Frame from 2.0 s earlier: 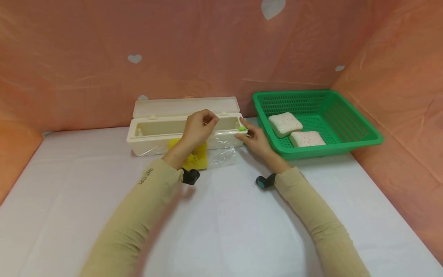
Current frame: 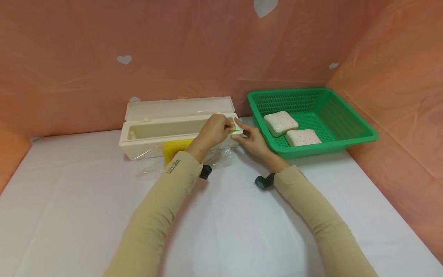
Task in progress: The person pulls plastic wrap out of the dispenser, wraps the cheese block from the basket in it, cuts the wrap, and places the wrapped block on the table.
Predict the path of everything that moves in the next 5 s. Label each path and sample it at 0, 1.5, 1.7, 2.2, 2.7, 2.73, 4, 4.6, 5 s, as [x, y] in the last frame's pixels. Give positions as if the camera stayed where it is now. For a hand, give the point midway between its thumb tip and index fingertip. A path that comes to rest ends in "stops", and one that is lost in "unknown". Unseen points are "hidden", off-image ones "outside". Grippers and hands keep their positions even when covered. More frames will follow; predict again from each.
small green slide cutter: [235, 129] [217, 132] [216, 131] [206, 132] [191, 134] [191, 133] [152, 138] [137, 139] [133, 140]
left hand: [230, 128] [213, 131] [211, 131] [202, 131] [187, 133] [186, 133] [148, 138] [132, 139] [127, 139]

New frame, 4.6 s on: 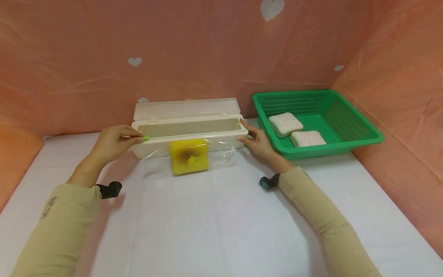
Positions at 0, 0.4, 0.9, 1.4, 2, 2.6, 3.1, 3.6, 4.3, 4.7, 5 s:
yellow cheese block in plastic wrap: [189, 157] [189, 157] [189, 157] [189, 157] [189, 157] [189, 157] [188, 154] [191, 161] [196, 177] [199, 180] [199, 180]
small green slide cutter: [145, 138] [141, 139] [135, 140] stops
left hand: [141, 138] [135, 138] [125, 139] [117, 145] [151, 167] [171, 175] [173, 173] [175, 172] [177, 167] [183, 165] [183, 159]
right hand: [237, 129] [237, 129] [238, 130] [230, 133] [208, 135] [193, 140] [190, 144] [196, 153] [205, 169] [211, 169] [207, 162]

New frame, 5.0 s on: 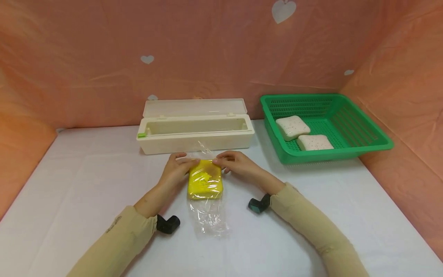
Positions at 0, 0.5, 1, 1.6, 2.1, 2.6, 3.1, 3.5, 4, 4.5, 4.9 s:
left hand: [189, 158] [193, 157] [196, 157] [195, 160] [199, 173] [198, 175] [192, 185] [197, 181] [198, 175] stops
right hand: [212, 162] [206, 162] [206, 160] [207, 157] [209, 166] [211, 169] [213, 180] [207, 181] [207, 178] [208, 173] [206, 174]

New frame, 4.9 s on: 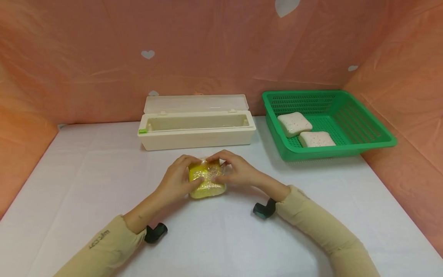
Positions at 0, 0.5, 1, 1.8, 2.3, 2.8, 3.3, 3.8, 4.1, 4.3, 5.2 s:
yellow cheese block in plastic wrap: [207, 179] [207, 177] [204, 175] [203, 174] [204, 173] [196, 170] [189, 168] [168, 169] [149, 169] [134, 170] [80, 174]
left hand: [199, 171] [210, 184] [209, 186] [198, 170] [193, 164] [180, 156] [169, 153] [152, 161] [131, 160] [116, 161] [59, 165]
right hand: [207, 170] [214, 163] [213, 164] [212, 165] [211, 160] [208, 158] [198, 162] [177, 161] [159, 161] [146, 163] [96, 166]

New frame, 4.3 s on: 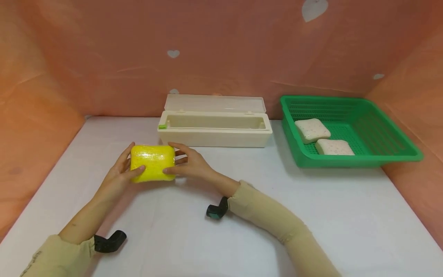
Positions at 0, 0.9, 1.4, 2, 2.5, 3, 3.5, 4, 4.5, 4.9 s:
yellow cheese block in plastic wrap: [153, 163] [105, 162] [87, 161] [82, 162] [80, 163] [88, 162] [78, 163] stops
left hand: [136, 153] [85, 152] [63, 154] [57, 154] [54, 157] [68, 146] [109, 139] [141, 134] [163, 129] [173, 126]
right hand: [164, 157] [118, 157] [101, 157] [97, 160] [95, 162] [117, 155] [148, 154] [170, 151] [195, 147] [212, 139]

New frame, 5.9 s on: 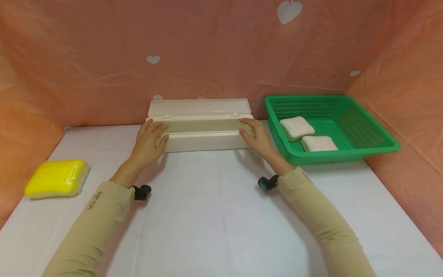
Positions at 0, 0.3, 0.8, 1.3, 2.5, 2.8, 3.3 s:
clear plastic wrap sheet: hidden [204, 133] [204, 132] [205, 129] [203, 121] [203, 118] [205, 113]
left hand: [165, 131] [165, 132] [165, 133] [163, 126] [158, 110] [155, 106] [149, 99]
right hand: [237, 125] [238, 127] [238, 130] [240, 123] [248, 106] [252, 101] [258, 91]

